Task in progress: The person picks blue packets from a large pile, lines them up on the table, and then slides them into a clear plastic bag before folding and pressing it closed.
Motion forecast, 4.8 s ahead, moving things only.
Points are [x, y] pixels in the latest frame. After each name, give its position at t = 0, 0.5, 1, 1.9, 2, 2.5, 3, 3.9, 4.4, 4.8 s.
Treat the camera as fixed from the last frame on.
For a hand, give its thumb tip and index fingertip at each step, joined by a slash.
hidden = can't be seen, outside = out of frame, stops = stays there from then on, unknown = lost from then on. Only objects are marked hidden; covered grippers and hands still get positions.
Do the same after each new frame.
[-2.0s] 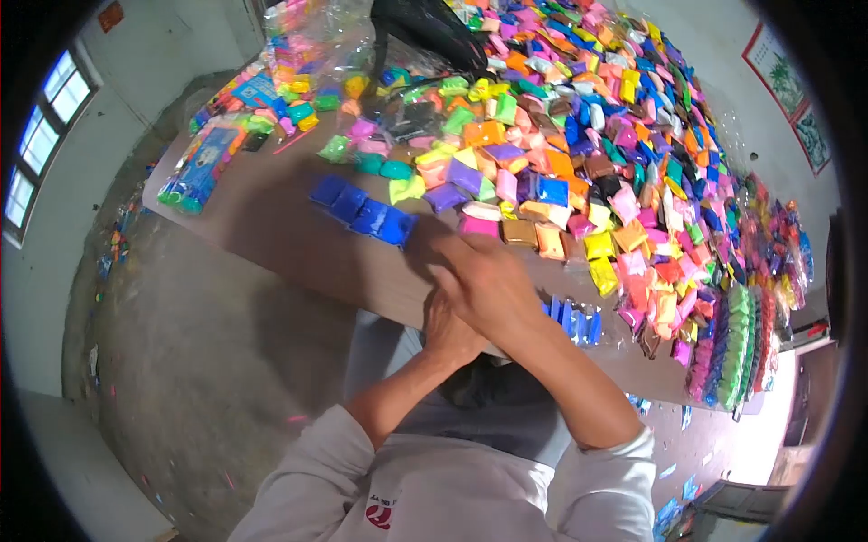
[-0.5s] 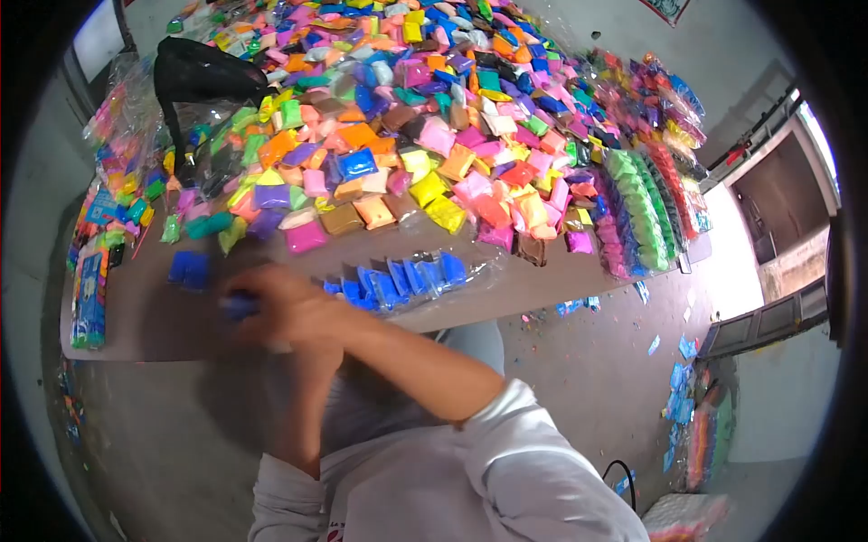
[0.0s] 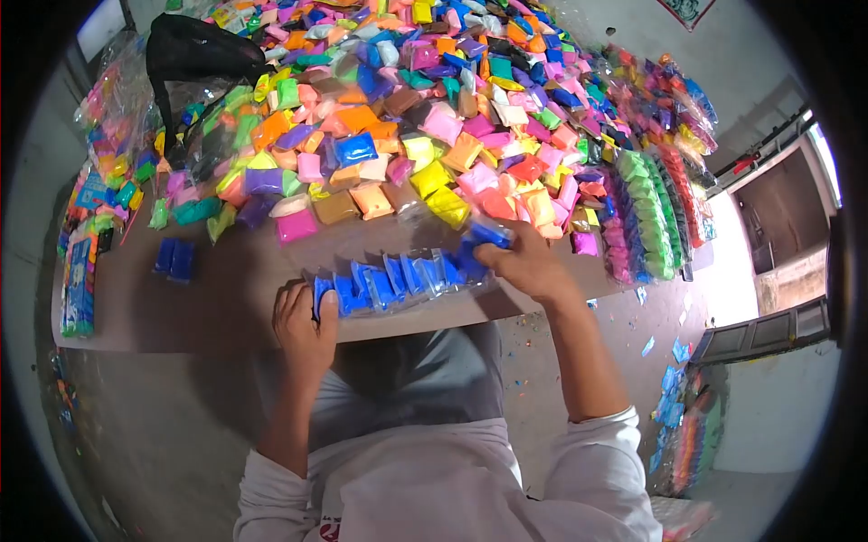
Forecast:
blue packet: [487, 237] [483, 234] [486, 260] [488, 267] [488, 268] [488, 268] [488, 268] [488, 268] hidden hidden
blue packet: [182, 262] [182, 262] [182, 262] [182, 262] [182, 262] [182, 262] [228, 263] [373, 268] [409, 255] [417, 256]
right hand: [480, 242]/[477, 231] [478, 236]/[485, 226] [495, 260]/[510, 256] [498, 263]/[517, 263] [498, 246]/[513, 244] [194, 291]/[188, 260] [193, 295]/[200, 288] [375, 263]/[390, 248] [420, 237]/[436, 237] [427, 238]/[444, 236]

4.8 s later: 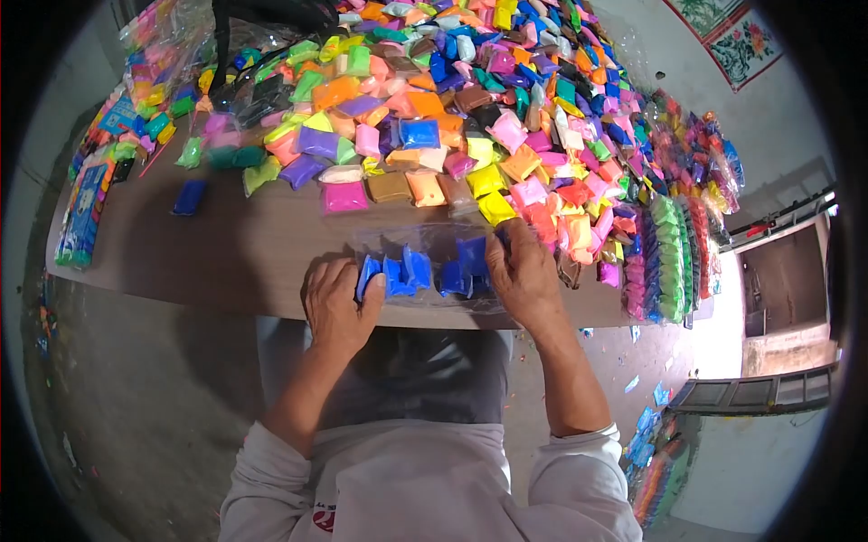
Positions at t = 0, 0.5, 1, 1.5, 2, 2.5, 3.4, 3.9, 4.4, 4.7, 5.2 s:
clear plastic bag with row of blue packets: [445, 278] [437, 275] [434, 277] [436, 279] [439, 281] [441, 278] [456, 281] [456, 280] [472, 275] [433, 279] [427, 277]
blue packet: [189, 196] [189, 196] [189, 196] [189, 196] [189, 196] [189, 196] [223, 239] [260, 277] [405, 264] [417, 272] [411, 273]
right hand: [489, 239]/[503, 241] [448, 263]/[460, 246] [423, 288]/[421, 240] [428, 301]/[406, 244] [445, 302]/[428, 262] [430, 303]/[419, 247] [181, 225]/[181, 190] [254, 289]/[258, 267] [394, 262]/[405, 229] [409, 269]/[415, 237] [414, 292]/[414, 254]

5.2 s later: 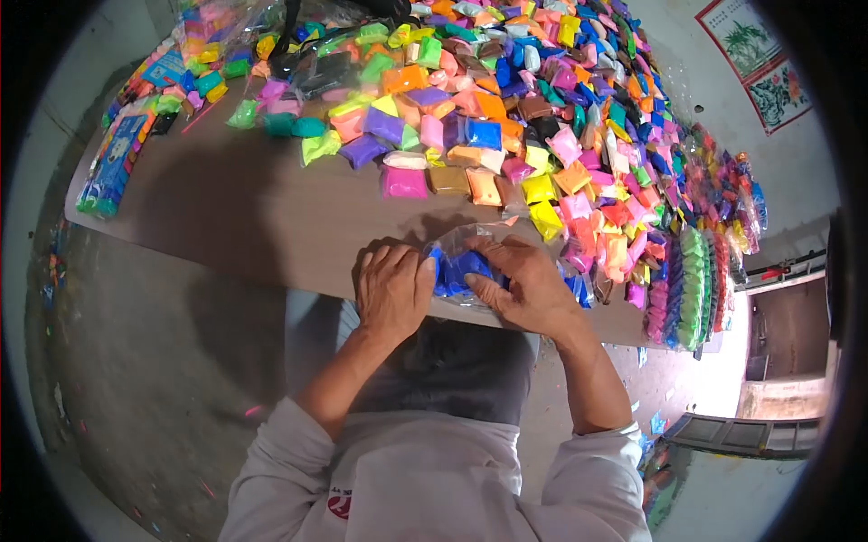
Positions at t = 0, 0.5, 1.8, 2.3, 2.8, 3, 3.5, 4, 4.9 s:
clear plastic bag with row of blue packets: [486, 272] [482, 278] [472, 281] [511, 283] [492, 287] [488, 288] [509, 295] [508, 291] [520, 287]
left hand: [429, 263]/[417, 266] [428, 257]/[419, 270] [430, 263]/[419, 269] [442, 279]/[424, 272] [450, 278]/[427, 274] [447, 276]/[425, 277] [442, 272]/[420, 278] [447, 277]/[421, 281] [421, 241]/[410, 264]
right hand: [475, 286]/[478, 249] [490, 274]/[476, 241] [476, 291]/[463, 241] [469, 306]/[459, 269] [487, 303]/[472, 273] [487, 307]/[474, 280] [504, 324]/[499, 273] [521, 336]/[529, 250] [534, 330]/[558, 250]

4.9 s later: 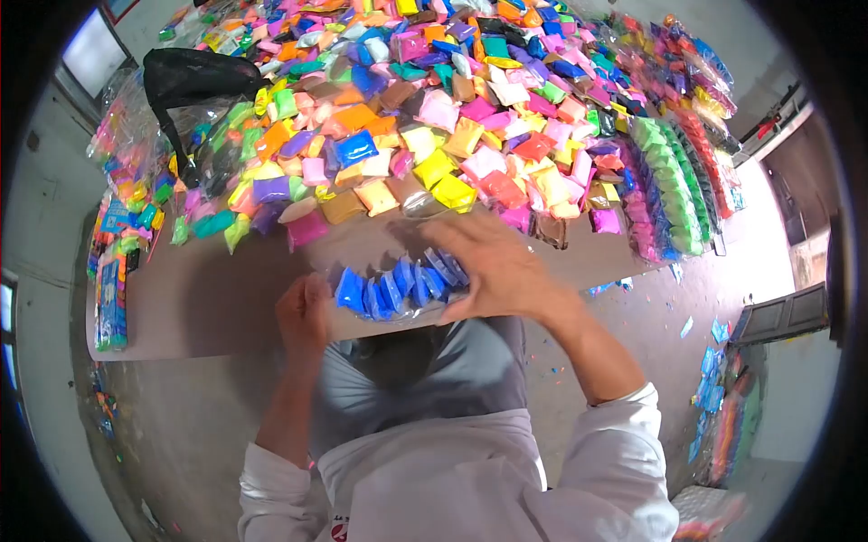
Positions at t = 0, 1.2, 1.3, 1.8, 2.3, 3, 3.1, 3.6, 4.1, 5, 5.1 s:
clear plastic bag with row of blue packets: [423, 280] [428, 274] [428, 273] [418, 267] [418, 270] [404, 276] [402, 279] [404, 279] [411, 277] [415, 282] [416, 283]
left hand: [319, 278]/[324, 300] [389, 281]/[381, 268] [386, 281]/[380, 270] [366, 240]/[355, 251] [375, 233]/[363, 250] [363, 234]/[362, 253] [356, 236]/[362, 252] [349, 244]/[360, 253] [302, 281]/[310, 289] [330, 281]/[338, 293] [332, 281]/[340, 291]
right hand: [450, 319]/[429, 230] [465, 292]/[445, 240] [463, 291]/[444, 245] [437, 281]/[444, 256] [442, 292]/[432, 233] [403, 301]/[383, 252] [403, 300]/[383, 249] [379, 309]/[352, 239] [360, 316]/[334, 264] [347, 292]/[336, 266] [342, 276]/[333, 258]

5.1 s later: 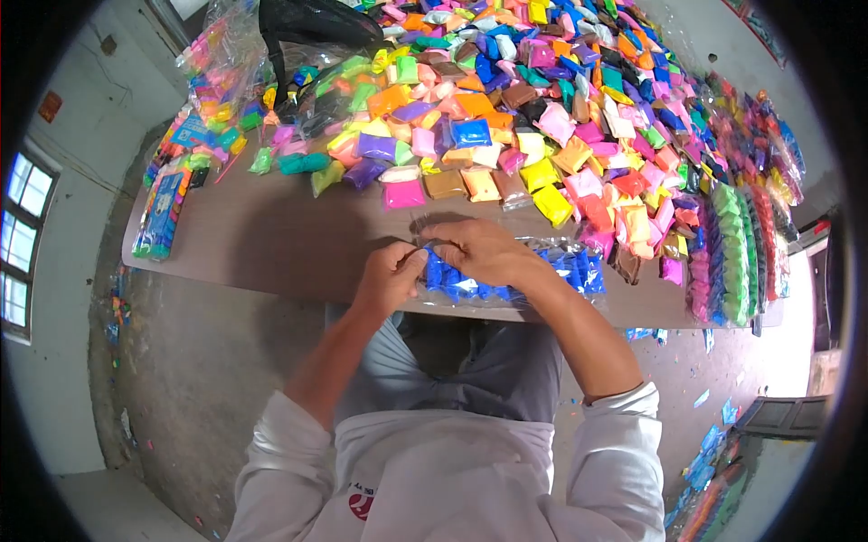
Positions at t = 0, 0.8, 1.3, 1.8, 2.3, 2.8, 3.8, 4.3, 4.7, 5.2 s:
clear plastic bag with row of blue packets: [505, 276] [512, 280] [512, 282] [515, 283] [510, 271] [514, 277] [534, 278] [525, 283] [538, 286] [540, 287]
left hand: [423, 252]/[426, 264] [420, 232]/[425, 261] [422, 222]/[415, 253] [429, 219]/[417, 233] [418, 206]/[418, 230] [468, 255]/[455, 241] [507, 281]/[495, 257] [517, 278]/[502, 265] [511, 275]/[496, 267] [512, 272]/[497, 266]
right hand: [438, 249]/[432, 230] [446, 251]/[439, 251] [446, 255]/[439, 255] [449, 257]/[439, 254] [521, 226]/[504, 202] [501, 319]/[501, 231] [552, 327]/[568, 250] [531, 329]/[535, 256] [626, 265]/[622, 235] [593, 294]/[604, 253]

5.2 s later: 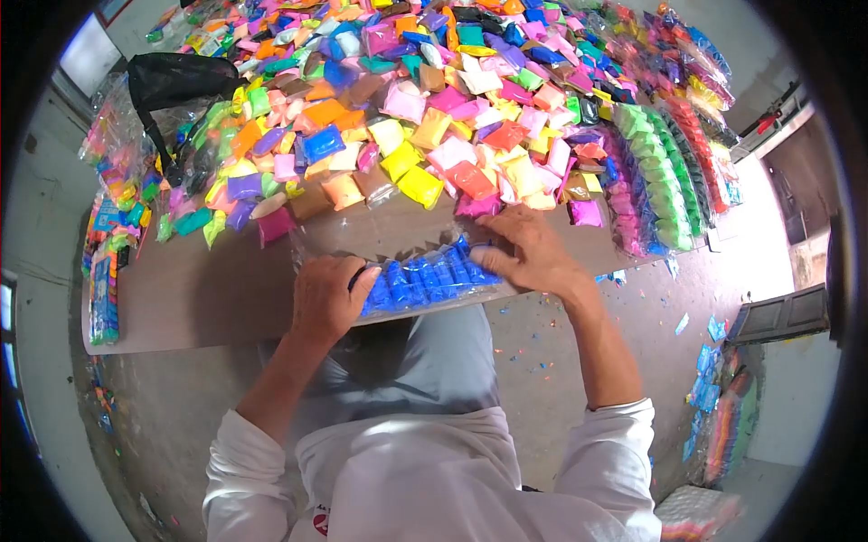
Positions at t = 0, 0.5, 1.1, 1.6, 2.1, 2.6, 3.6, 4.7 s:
clear plastic bag with row of blue packets: [414, 278] [411, 280] [412, 283] [410, 284] [403, 285] [394, 286] [363, 271] [363, 274]
left hand: [377, 271]/[363, 270] [375, 271]/[362, 271] [375, 272]/[362, 269] [377, 273]/[364, 271] [376, 272]/[363, 271] [370, 273]/[364, 267] [347, 305]/[335, 256] [337, 315]/[325, 263]
right hand: [477, 269]/[483, 221] [479, 255]/[471, 244] [468, 318]/[454, 250] [468, 326]/[441, 250] [450, 326]/[432, 252] [420, 318]/[405, 265] [376, 290]/[357, 243] [417, 303]/[393, 208]

